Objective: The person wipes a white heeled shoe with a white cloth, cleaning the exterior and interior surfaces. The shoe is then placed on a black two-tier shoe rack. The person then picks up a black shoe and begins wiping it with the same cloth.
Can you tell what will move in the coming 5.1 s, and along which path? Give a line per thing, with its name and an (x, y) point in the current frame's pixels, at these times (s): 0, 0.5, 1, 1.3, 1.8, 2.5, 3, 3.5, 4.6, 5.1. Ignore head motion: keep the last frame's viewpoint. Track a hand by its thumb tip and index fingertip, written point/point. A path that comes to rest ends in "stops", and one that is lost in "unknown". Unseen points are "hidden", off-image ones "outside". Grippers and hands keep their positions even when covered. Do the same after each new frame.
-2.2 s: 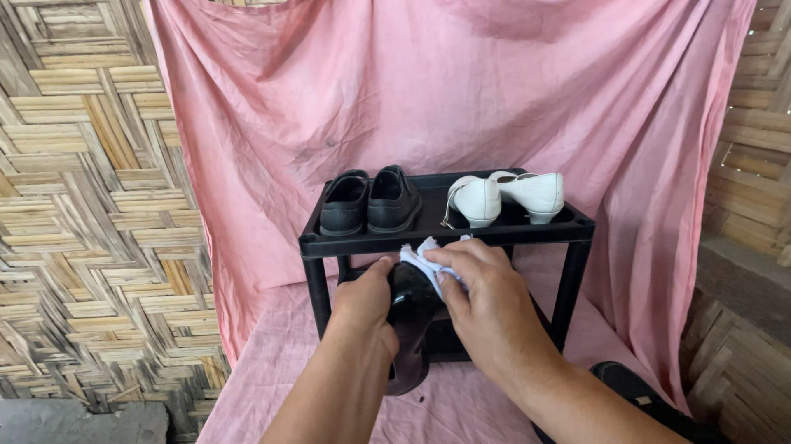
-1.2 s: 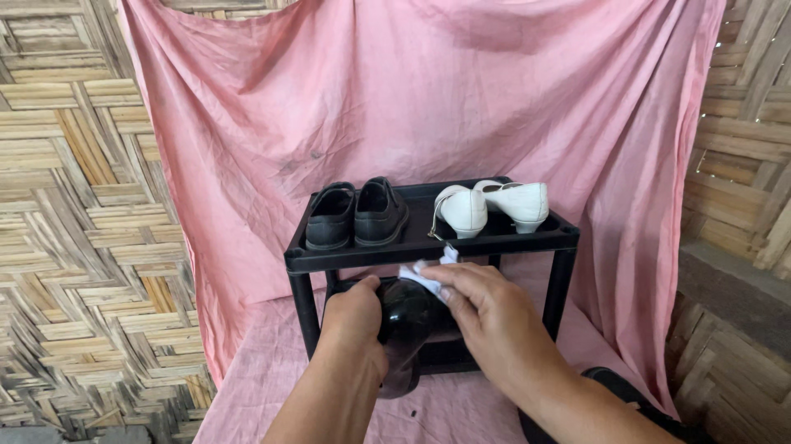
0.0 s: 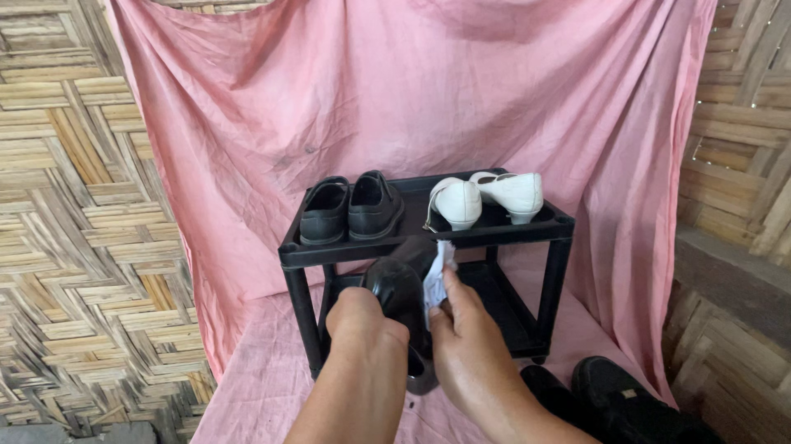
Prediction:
glossy black block-heeled shoe: (408, 308) (416, 301) (409, 325) (408, 335) (407, 335) (419, 327) (400, 326) (407, 329) (391, 331) (424, 326)
white cloth: (436, 279) (456, 273) (412, 264) (397, 272) (394, 271) (412, 278) (391, 272) (394, 270) (388, 269) (419, 261)
left hand: (359, 287)/(374, 286) (373, 286)/(388, 282) (353, 277)/(384, 279) (361, 275)/(400, 274) (358, 264)/(403, 266) (380, 252)/(403, 278) (344, 242)/(383, 271) (357, 240)/(392, 284) (358, 244)/(388, 267) (398, 240)/(418, 276)
right hand: (435, 309)/(441, 264) (448, 302)/(453, 261) (428, 316)/(409, 279) (421, 326)/(388, 291) (425, 318)/(392, 283) (422, 284)/(401, 272) (404, 295)/(389, 284) (406, 292)/(391, 279) (400, 308)/(385, 280) (424, 253)/(421, 280)

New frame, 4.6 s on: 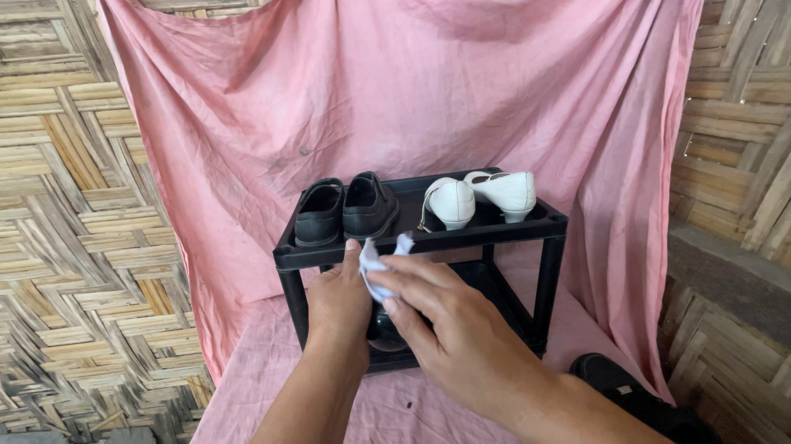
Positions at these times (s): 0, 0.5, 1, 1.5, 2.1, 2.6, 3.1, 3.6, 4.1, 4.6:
glossy black block-heeled shoe: (384, 328) (416, 323) (405, 324) (412, 327) (431, 326) (420, 332) (409, 324) (405, 333) (422, 342) (426, 327)
white cloth: (378, 266) (411, 258) (411, 264) (418, 263) (438, 250) (430, 250) (440, 287) (438, 301) (438, 308) (468, 268)
left hand: (351, 242)/(381, 265) (389, 238)/(411, 273) (367, 231)/(394, 272) (381, 232)/(403, 272) (416, 236)/(423, 285) (414, 231)/(428, 276) (385, 215)/(383, 271) (371, 244)/(362, 284) (419, 282)/(400, 319) (417, 278)/(382, 322)
right hand: (390, 305)/(376, 278) (415, 251)/(414, 277) (420, 251)/(395, 259) (424, 250)/(410, 266) (439, 250)/(424, 255) (425, 268)/(408, 274) (440, 285)/(437, 308) (428, 306)/(438, 314) (417, 310)/(420, 310) (463, 261)/(467, 260)

